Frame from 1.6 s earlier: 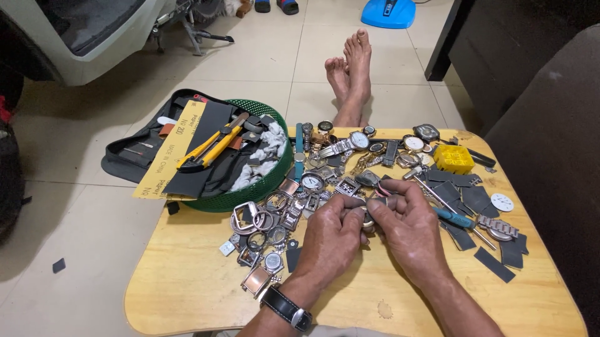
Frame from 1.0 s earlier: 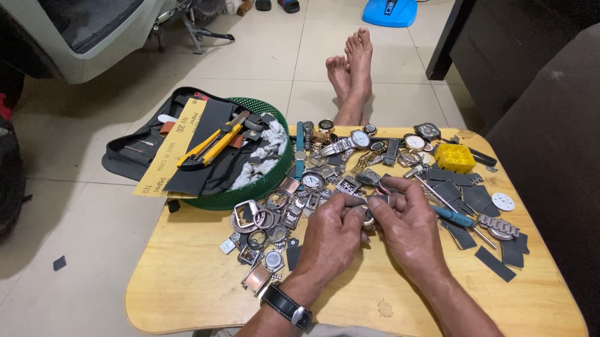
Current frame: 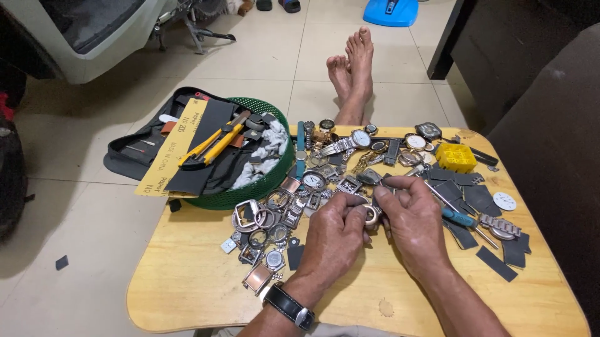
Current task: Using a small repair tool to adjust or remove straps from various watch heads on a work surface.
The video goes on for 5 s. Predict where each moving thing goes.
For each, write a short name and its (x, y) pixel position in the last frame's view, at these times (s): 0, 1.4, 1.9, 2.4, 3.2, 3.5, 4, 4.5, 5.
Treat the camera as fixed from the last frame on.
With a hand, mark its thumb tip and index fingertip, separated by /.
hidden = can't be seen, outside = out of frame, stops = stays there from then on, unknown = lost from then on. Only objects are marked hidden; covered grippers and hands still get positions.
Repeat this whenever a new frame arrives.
small dark sandpaper piece: (377, 201) (377, 203) (372, 202) (376, 202) (373, 214) (376, 213) (375, 203) (378, 213) (378, 203)
right hand: (379, 194)/(383, 181) (375, 209)/(383, 180) (378, 202)/(375, 186) (380, 196)/(382, 182) (377, 206)/(380, 183) (379, 203)/(381, 181) (380, 194)/(382, 182) (381, 202)/(385, 179) (381, 194)/(383, 185)

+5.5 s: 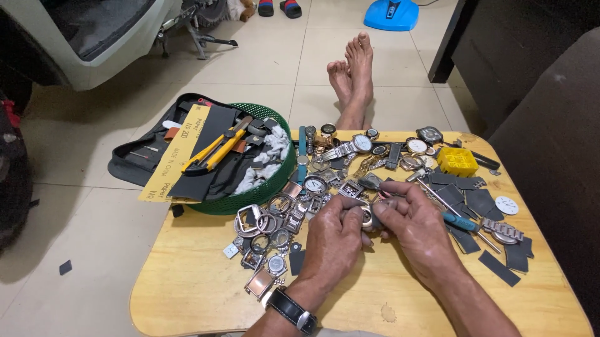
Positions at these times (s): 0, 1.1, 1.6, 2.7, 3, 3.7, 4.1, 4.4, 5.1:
small dark sandpaper piece: (375, 217) (377, 210) (376, 212) (371, 219) (372, 215) (374, 211) stops
right hand: (377, 208)/(380, 187) (382, 202)/(385, 192) (379, 203)/(383, 189) (375, 210)/(369, 193) (377, 210)/(381, 191) (378, 206)/(372, 190) (380, 199)/(384, 189) stops

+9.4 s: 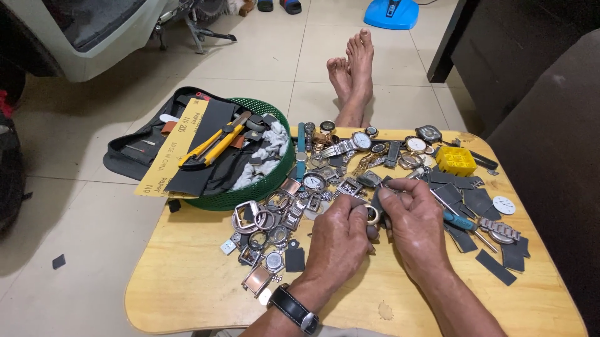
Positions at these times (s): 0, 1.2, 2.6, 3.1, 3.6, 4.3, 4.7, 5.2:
small dark sandpaper piece: (378, 200) (378, 202) (377, 209) (379, 201) (378, 213) (375, 210) (377, 200) (375, 212)
right hand: (383, 196)/(387, 183) (381, 199)/(377, 183) (380, 203)/(371, 188) (383, 194)/(383, 185) stops

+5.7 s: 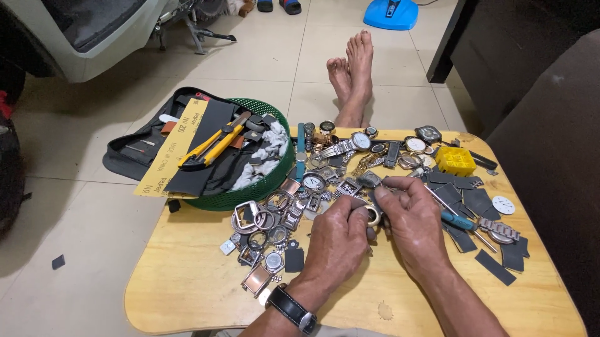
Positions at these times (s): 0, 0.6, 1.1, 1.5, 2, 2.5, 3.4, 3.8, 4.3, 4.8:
small dark sandpaper piece: (376, 200) (377, 200) (374, 211) (379, 200) (375, 209) (378, 205) (374, 211) (377, 201) (371, 213) (375, 199)

